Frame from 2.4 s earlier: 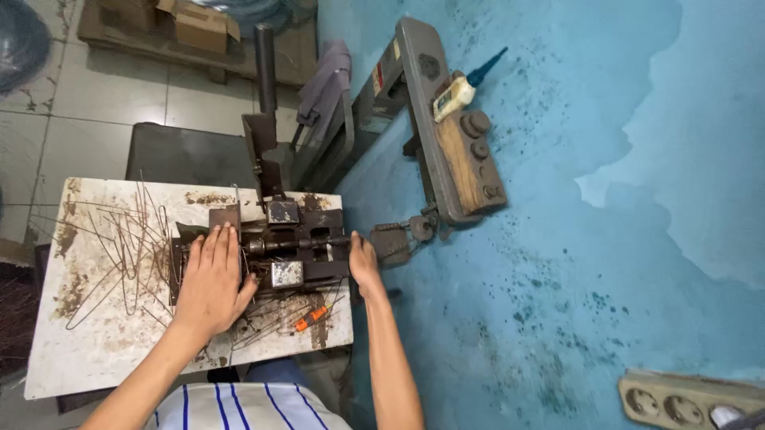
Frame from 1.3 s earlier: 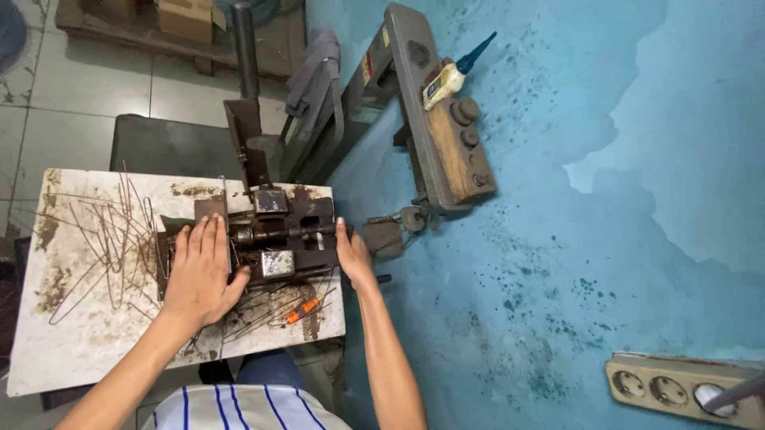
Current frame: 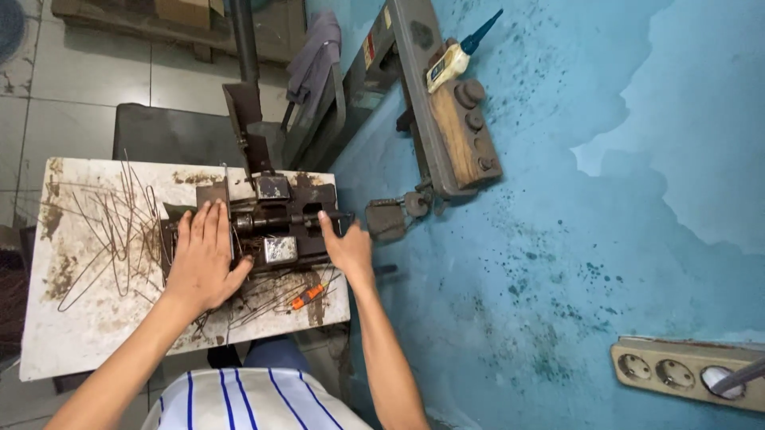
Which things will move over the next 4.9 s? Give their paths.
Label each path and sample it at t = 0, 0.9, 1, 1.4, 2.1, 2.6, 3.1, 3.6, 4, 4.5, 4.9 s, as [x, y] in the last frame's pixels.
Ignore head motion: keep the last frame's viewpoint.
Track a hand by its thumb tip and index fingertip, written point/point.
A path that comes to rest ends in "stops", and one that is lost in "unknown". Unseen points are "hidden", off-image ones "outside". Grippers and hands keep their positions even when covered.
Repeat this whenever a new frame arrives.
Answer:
hinged metal clamp lever with black handle: [249, 86] [251, 85] [249, 88] [270, 136] [287, 242] [282, 229] stops
metal crank shaft with handle: [333, 217] [338, 222] [338, 222] [337, 219] [339, 221] [346, 219] [350, 215] [350, 211] [347, 218] stops
left hand: [253, 261]/[226, 208] [233, 91]/[232, 117] [225, 91]/[229, 126] [248, 164]/[250, 140] [277, 276]/[290, 239] [317, 276]/[266, 232] [303, 289]/[270, 230] stops
right hand: [321, 213]/[351, 226] [328, 215]/[355, 223] [329, 215]/[356, 221] [328, 215]/[356, 221] [328, 217]/[354, 222] [338, 247]/[342, 223] [385, 300]/[366, 272] [377, 149]/[369, 128] [345, 263]/[344, 266] [399, 186]/[397, 179] [343, 220]/[339, 207]

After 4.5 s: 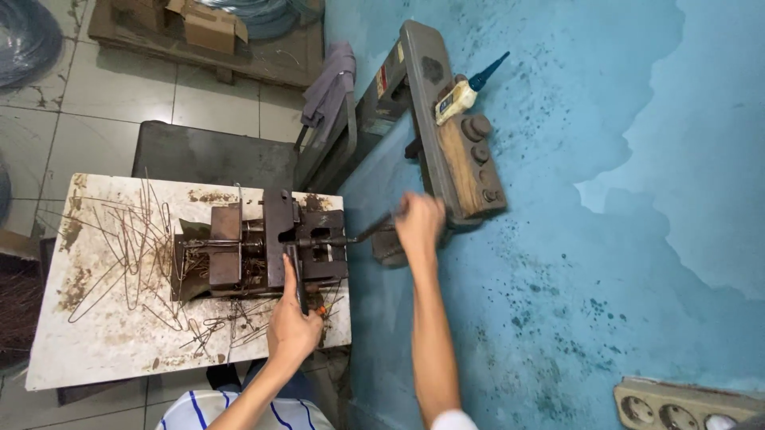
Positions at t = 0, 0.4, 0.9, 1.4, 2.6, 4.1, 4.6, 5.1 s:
hinged metal clamp lever with black handle: [290, 252] [289, 251] [290, 252] [288, 251] [290, 248] [290, 251] [292, 251] [293, 234]
left hand: [309, 316]/[281, 255] [307, 318]/[279, 256] [307, 315]/[277, 255] [307, 314]/[275, 256] [308, 305]/[279, 252] [314, 300]/[283, 253] [270, 300]/[287, 224] [276, 277]/[282, 229]
right hand: [406, 216]/[404, 210] [350, 244]/[346, 231] [404, 259]/[406, 254] [350, 245]/[352, 206] [345, 284]/[348, 261] [350, 307]/[356, 302] [337, 292]/[346, 292] [340, 293]/[348, 292]

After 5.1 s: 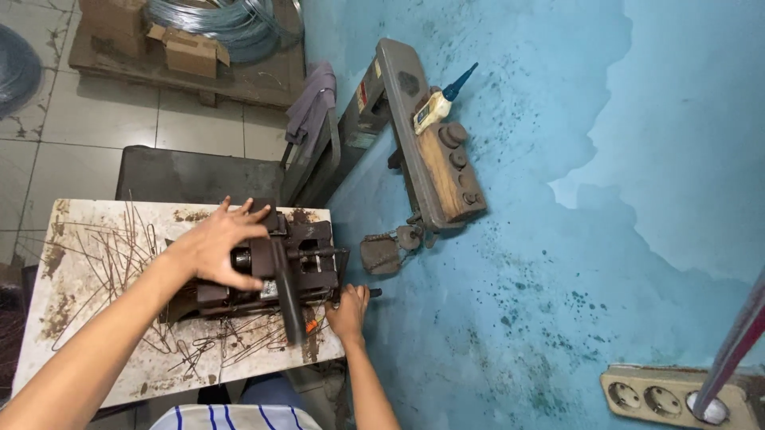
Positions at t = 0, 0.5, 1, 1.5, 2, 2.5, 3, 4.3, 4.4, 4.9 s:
hinged metal clamp lever with black handle: [279, 248] [250, 132] stops
thin bent copper-colored wire: hidden hidden hidden hidden hidden hidden hidden [92, 246] [178, 249] [217, 258]
left hand: [263, 291]/[267, 244] [233, 148]/[236, 171] [266, 280]/[244, 216] [244, 278]/[244, 241] [239, 271]/[251, 238] [133, 270]/[120, 250] [144, 317]/[129, 299] [79, 262]/[74, 238] [130, 259]/[128, 234] [190, 266]/[203, 251]
right hand: [330, 306]/[339, 304] [327, 304]/[335, 300] [340, 258]/[343, 247] [354, 255]/[358, 244] [356, 257]/[360, 246] [354, 254]/[358, 247] [351, 256]/[367, 248] [356, 257]/[365, 247] [342, 248]/[354, 232] [267, 262]/[234, 242]

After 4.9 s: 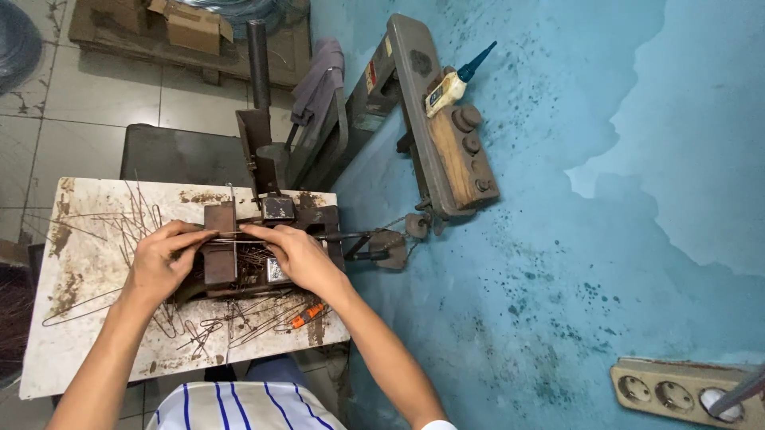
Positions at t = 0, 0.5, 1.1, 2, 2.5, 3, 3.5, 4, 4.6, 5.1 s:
left hand: [197, 247]/[210, 232] [212, 248]/[220, 232] [216, 266]/[232, 242] [235, 283]/[235, 248] [250, 280]/[232, 239] [250, 285]/[250, 242] [253, 286]/[246, 246] stops
right hand: [275, 245]/[242, 223] [282, 239]/[246, 224] [279, 251]/[250, 230] [233, 282]/[257, 265] [317, 265]/[316, 250] [367, 233]/[367, 228] [361, 231]/[357, 226] [359, 231]/[357, 229] [358, 227]/[356, 227] [361, 221]/[355, 220]

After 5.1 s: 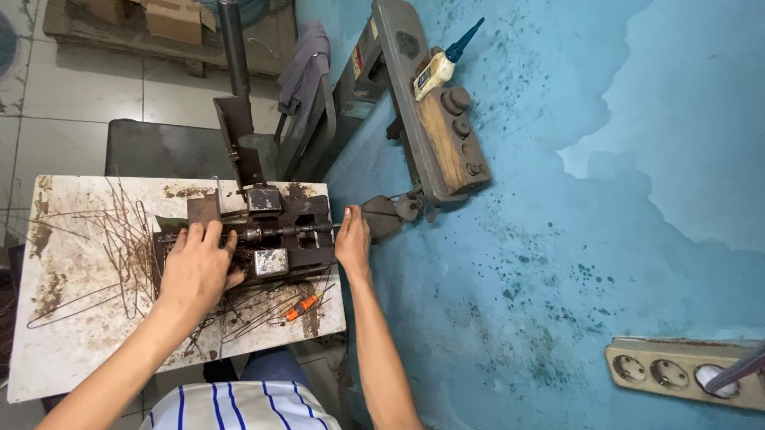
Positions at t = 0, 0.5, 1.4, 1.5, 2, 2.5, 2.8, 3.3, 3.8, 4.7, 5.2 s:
hinged metal clamp lever with black handle: [239, 97] [239, 97] [239, 97] [239, 97] [239, 97] [239, 97] [234, 98] [258, 150] [274, 245] stops
left hand: [240, 282]/[231, 243] [238, 277]/[230, 229] [242, 267]/[215, 220] [242, 267]/[215, 221] [245, 274]/[213, 218] [212, 192]/[201, 197] [184, 117]/[222, 134] [242, 161]/[244, 153] [270, 280]/[273, 222] [310, 288]/[258, 248] [305, 299]/[257, 248]
right hand: [350, 210]/[344, 208] [345, 207]/[343, 211] [340, 213]/[339, 215] [333, 216]/[344, 228] [330, 213]/[330, 223] [325, 221]/[338, 224] [326, 220]/[331, 222] [325, 219]/[335, 222] [328, 221]/[329, 224] [327, 275]/[333, 241] [391, 234]/[385, 212]

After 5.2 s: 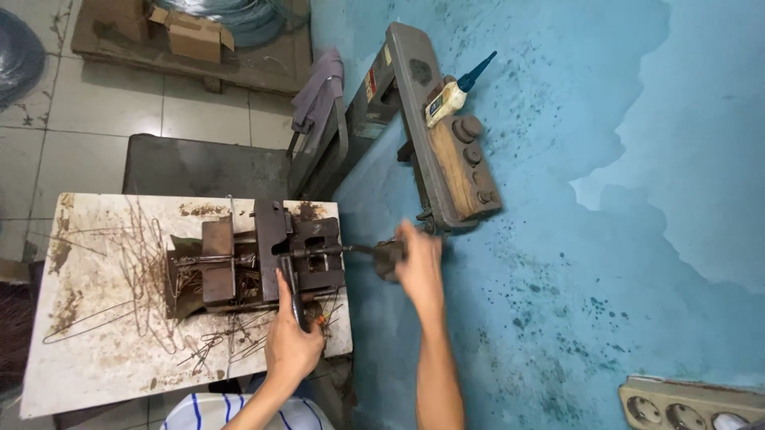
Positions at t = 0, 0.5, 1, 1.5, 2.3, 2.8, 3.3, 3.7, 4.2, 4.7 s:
right hand: [401, 258]/[396, 236] [353, 244]/[342, 226] [409, 282]/[401, 263] [338, 237]/[345, 218] [365, 188]/[366, 170] [377, 323]/[375, 312] [362, 183]/[366, 169] [357, 303]/[358, 297] [397, 213]/[396, 211] [360, 298]/[353, 283]

